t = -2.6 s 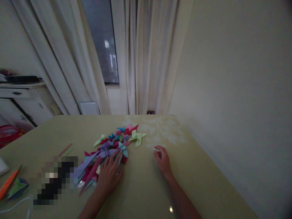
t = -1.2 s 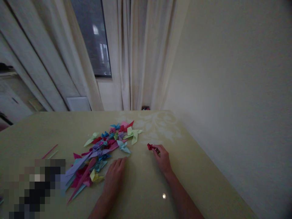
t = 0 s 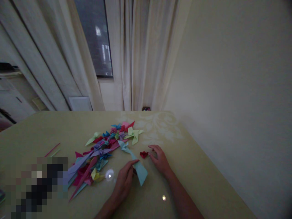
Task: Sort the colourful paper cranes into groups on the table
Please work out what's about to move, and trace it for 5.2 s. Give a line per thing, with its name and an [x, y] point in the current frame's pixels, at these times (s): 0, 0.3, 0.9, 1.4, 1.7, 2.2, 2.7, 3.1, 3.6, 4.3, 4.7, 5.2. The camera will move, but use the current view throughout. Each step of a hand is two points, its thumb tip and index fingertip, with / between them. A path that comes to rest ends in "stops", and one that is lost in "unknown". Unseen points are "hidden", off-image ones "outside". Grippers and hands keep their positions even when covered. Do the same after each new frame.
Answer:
small red origami flower: [144, 155] [144, 155] [155, 146] stops
light blue paper plane: [140, 170] [140, 171] [140, 161] [150, 198] [147, 211] [147, 208] stops
light blue paper crane: [123, 145] [123, 145] [123, 145] [123, 145] [123, 145] [131, 152] [139, 170] [144, 168] [147, 162] [149, 161] [155, 164] [154, 183]
pink paper plane: hidden hidden hidden hidden hidden [118, 145] [118, 145] [118, 145] [118, 145] [122, 146] [127, 150] [136, 170]
left hand: [134, 165]/[138, 161] [136, 167]/[138, 162] [139, 167]/[135, 175] [127, 154]/[130, 149] [123, 148]/[124, 148] [126, 151]/[128, 151] [136, 166]/[137, 166] [143, 167]/[142, 166] [141, 171]/[142, 165] [115, 150]/[117, 149] [123, 154]/[123, 155] [134, 168]/[130, 154]
right hand: [150, 153]/[148, 147] [147, 155]/[145, 152] [149, 154]/[147, 150] [157, 194]/[160, 200] [155, 209]/[156, 206] [157, 150]/[157, 140] [148, 155]/[148, 150] [147, 162]/[147, 155] [144, 161]/[143, 155] [147, 157]/[147, 155] [157, 156]/[156, 155] [151, 169]/[144, 165]

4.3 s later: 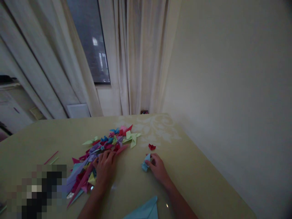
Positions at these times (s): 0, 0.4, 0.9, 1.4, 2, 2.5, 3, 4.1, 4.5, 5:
light blue paper crane: [146, 162] [152, 165] [149, 181] [149, 181] [149, 181] [154, 175] [145, 168] [146, 172] stops
pink paper plane: [120, 150] [124, 154] [131, 175] [136, 191] [147, 197] [149, 213] [150, 206] stops
small red origami flower: hidden [116, 148] [116, 148] [116, 148] [116, 148] [116, 148] [116, 148] [147, 156] [160, 150] [157, 150]
left hand: [114, 155]/[115, 153] [120, 157]/[121, 158] [132, 170]/[127, 157] [142, 188]/[141, 190] [138, 198]/[139, 206] [139, 216]/[144, 206] [123, 172]/[125, 164] [146, 157]/[146, 155] [134, 148]/[135, 146] [134, 151]/[134, 150]
right hand: [146, 160]/[146, 158] [155, 157]/[154, 156] [147, 169]/[141, 166] [140, 191]/[140, 189] [150, 198]/[157, 208] [159, 183]/[158, 171] [144, 166]/[147, 168] [148, 157]/[148, 158] [161, 152]/[160, 149] [153, 152]/[154, 142]

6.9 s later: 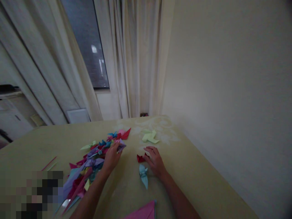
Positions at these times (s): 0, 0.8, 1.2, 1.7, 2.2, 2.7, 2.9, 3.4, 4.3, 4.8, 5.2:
lavender paper crane: [120, 145] [152, 169] [149, 173] stops
small green origami flower: [112, 145] [112, 145] [122, 148] [135, 153] [142, 149] stops
pink paper plane: hidden hidden hidden [116, 144] [116, 146] [116, 148] [114, 149] [139, 181] [141, 218] [135, 216] [135, 216]
left hand: [120, 151]/[123, 146] [139, 174]/[141, 173] [114, 145]/[114, 140] [134, 159]/[137, 157] [122, 146]/[122, 144] [114, 149]/[116, 148] [109, 150]/[109, 147] [133, 197]/[129, 171] [127, 183]/[129, 176] [113, 152]/[116, 151] unknown
right hand: [144, 156]/[143, 148] [151, 169]/[153, 167] [151, 163]/[153, 162] [143, 155]/[142, 152] [148, 149]/[147, 147] [150, 149]/[149, 148] [154, 147]/[153, 145] [135, 190]/[135, 190] [151, 213]/[150, 213] [144, 218]/[146, 214] [145, 216]/[144, 216]

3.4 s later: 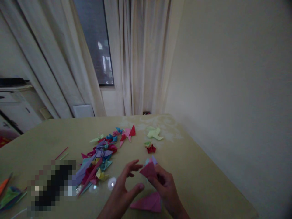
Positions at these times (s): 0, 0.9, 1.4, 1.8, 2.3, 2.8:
pink paper plane: [149, 170] [149, 203] [142, 201] stops
pink paper plane: hidden hidden hidden hidden [119, 139] [121, 130]
left hand: [143, 184]/[138, 162] [134, 173]/[135, 168] [120, 145]/[122, 145] unknown
right hand: [145, 178]/[144, 179] [157, 200]/[155, 200] [149, 204]/[151, 201] stops

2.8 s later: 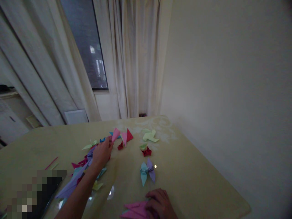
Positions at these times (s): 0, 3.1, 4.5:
pink paper plane: [115, 135] [140, 208] hidden
light pink paper plane: [124, 137] [137, 159] [140, 211]
red paper plane: [129, 136] [129, 136] [130, 144]
left hand: [111, 144]/[111, 142] [126, 166]/[131, 167] [123, 153]/[126, 152]

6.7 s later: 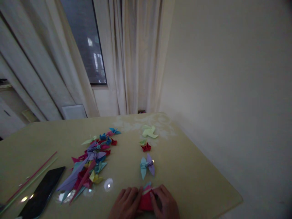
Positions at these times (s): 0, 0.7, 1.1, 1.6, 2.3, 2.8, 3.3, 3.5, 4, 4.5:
red paper plane: [146, 203] [139, 207] [139, 205] [142, 202] stops
small red origami flower: [114, 143] [114, 143] [114, 143] [116, 143] [143, 155] [157, 148] stops
small red origami flower: [107, 153] [107, 153] [107, 153] [107, 153] [107, 153] [115, 146] [141, 151] [147, 146] [166, 148] [166, 150]
lavender paper crane: [100, 155] [100, 155] [100, 155] [100, 155] [100, 155] [116, 158] [140, 162] [140, 156] [139, 153] [144, 158]
left hand: [142, 203]/[143, 189] [128, 206]/[133, 199] [126, 204]/[128, 198] [114, 142]/[116, 145] [130, 154]/[134, 152] [120, 146]/[120, 148] [140, 152]/[141, 150] [144, 162]/[144, 149] [138, 156]/[139, 149] [143, 161]/[147, 155]
right hand: [152, 193]/[150, 195] [140, 213]/[143, 202] [140, 218]/[144, 202] [146, 210]/[150, 191] [147, 157]/[145, 157] [160, 147]/[160, 146] [138, 154]/[139, 148] [143, 147]/[146, 145] [165, 146]/[167, 147] [142, 163]/[145, 159]

